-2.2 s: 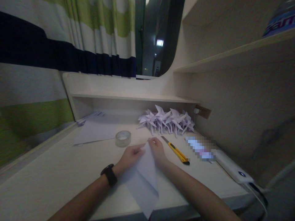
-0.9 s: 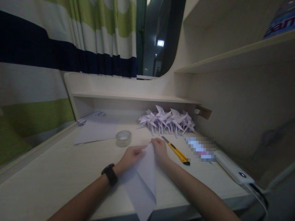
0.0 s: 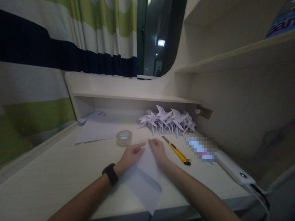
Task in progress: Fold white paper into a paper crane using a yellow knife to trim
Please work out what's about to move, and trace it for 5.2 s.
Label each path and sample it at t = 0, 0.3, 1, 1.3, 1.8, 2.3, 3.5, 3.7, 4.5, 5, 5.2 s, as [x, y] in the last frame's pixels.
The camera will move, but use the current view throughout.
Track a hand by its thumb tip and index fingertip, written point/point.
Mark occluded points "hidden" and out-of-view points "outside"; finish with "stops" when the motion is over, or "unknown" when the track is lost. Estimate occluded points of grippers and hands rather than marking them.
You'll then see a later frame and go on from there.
folded white paper sheet: [146, 176] [146, 176] [145, 176] [145, 176] [144, 175] [142, 170] [142, 177] [143, 176] [143, 177] [143, 177] [145, 171]
left hand: [145, 149]/[148, 144] [145, 149]/[148, 144] [145, 149]/[148, 144] [145, 148]/[148, 143] [144, 148]/[148, 143] [140, 145]/[143, 140] [144, 149]/[149, 145] [144, 148]/[148, 144] [144, 149]/[150, 145] [144, 150]/[150, 146] [143, 148]/[147, 142]
right hand: [150, 140]/[149, 146] [150, 140]/[149, 146] [149, 140]/[148, 146] [149, 140]/[148, 145] [148, 140]/[148, 145] [143, 146]/[146, 141] [148, 141]/[150, 143] [148, 140]/[149, 143] [151, 139]/[152, 142] [151, 139]/[152, 142] [150, 135]/[151, 139]

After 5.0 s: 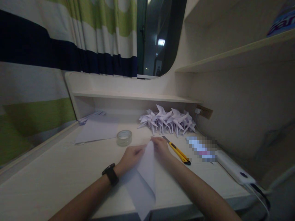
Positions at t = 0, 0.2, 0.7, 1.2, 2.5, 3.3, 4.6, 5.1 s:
folded white paper sheet: [143, 177] [145, 171] [146, 161] [146, 161] [145, 162] [145, 161] [145, 167] [145, 168]
left hand: [144, 149]/[150, 145] [143, 147]/[147, 142] [139, 148]/[143, 139] [139, 148]/[143, 139] [139, 149]/[143, 140] [139, 146]/[143, 137] [142, 146]/[146, 139] [142, 146]/[146, 140]
right hand: [151, 138]/[152, 142] [150, 135]/[151, 139] [149, 130]/[149, 132] [148, 130]/[149, 132] [149, 128]/[150, 129] [148, 130]/[147, 135] [149, 133]/[149, 138] [145, 138]/[148, 142]

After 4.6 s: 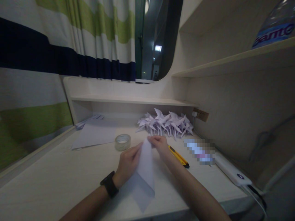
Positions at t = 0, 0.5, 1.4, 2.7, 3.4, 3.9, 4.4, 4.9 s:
right hand: [148, 137]/[148, 142] [144, 141]/[147, 146] [149, 139]/[151, 142] [148, 137]/[149, 144] [144, 143]/[145, 148] [144, 142]/[145, 147] [143, 142]/[145, 150] [143, 143]/[146, 151]

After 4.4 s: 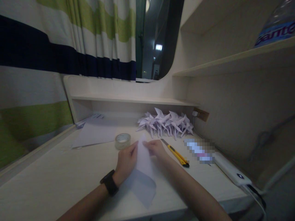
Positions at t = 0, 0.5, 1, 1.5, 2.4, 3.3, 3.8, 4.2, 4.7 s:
folded white paper sheet: [143, 171] [143, 170] [143, 170] [142, 169] [141, 174] [141, 169] [137, 167] [135, 165] [132, 162]
left hand: [137, 146]/[141, 142] [136, 146]/[140, 141] [136, 145]/[139, 141] [135, 145]/[138, 140] [139, 146]/[138, 153] [137, 142]/[134, 152] [135, 141]/[131, 150] [133, 139]/[129, 149] [129, 137]/[127, 145]
right hand: [143, 142]/[145, 149] [143, 142]/[146, 150] [143, 143]/[145, 150] [143, 143]/[146, 150] [138, 151]/[143, 158] [138, 151]/[145, 157] [138, 151]/[145, 157] [139, 153]/[146, 158] [139, 154]/[146, 158]

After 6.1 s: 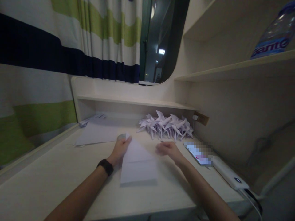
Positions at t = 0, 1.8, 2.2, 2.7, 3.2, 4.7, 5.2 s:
folded white paper sheet: [137, 163] [144, 168] [146, 164] [155, 162] [155, 168] [148, 135] [149, 134]
left hand: [133, 137]/[130, 146] [139, 157]/[136, 162] [139, 157]/[134, 162] [134, 154]/[132, 159] [139, 151]/[136, 157] [136, 141]/[137, 143] [139, 144]/[139, 147]
right hand: [157, 146]/[156, 149] [143, 156]/[140, 157] [146, 153]/[144, 155] [154, 151]/[153, 153] [152, 154]/[150, 156] [153, 136]/[152, 135] [153, 136]/[153, 135]

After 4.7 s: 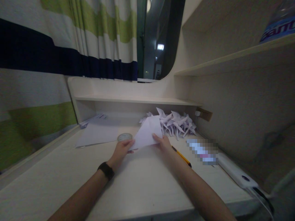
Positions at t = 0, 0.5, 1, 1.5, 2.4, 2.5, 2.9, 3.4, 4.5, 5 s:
folded white paper sheet: [148, 133] [149, 132] [145, 141] [145, 148] [149, 151] [149, 151] [149, 150] stops
left hand: [136, 141]/[137, 143] [139, 143]/[139, 146] [140, 145]/[141, 148] [135, 140]/[134, 144] [140, 146]/[139, 149] stops
right hand: [153, 135]/[153, 134] [153, 135]/[154, 133] [148, 143]/[148, 140] [150, 149]/[152, 150] [151, 145]/[151, 145] [151, 144]/[150, 145] [152, 144]/[152, 145] [152, 145]/[152, 146] stops

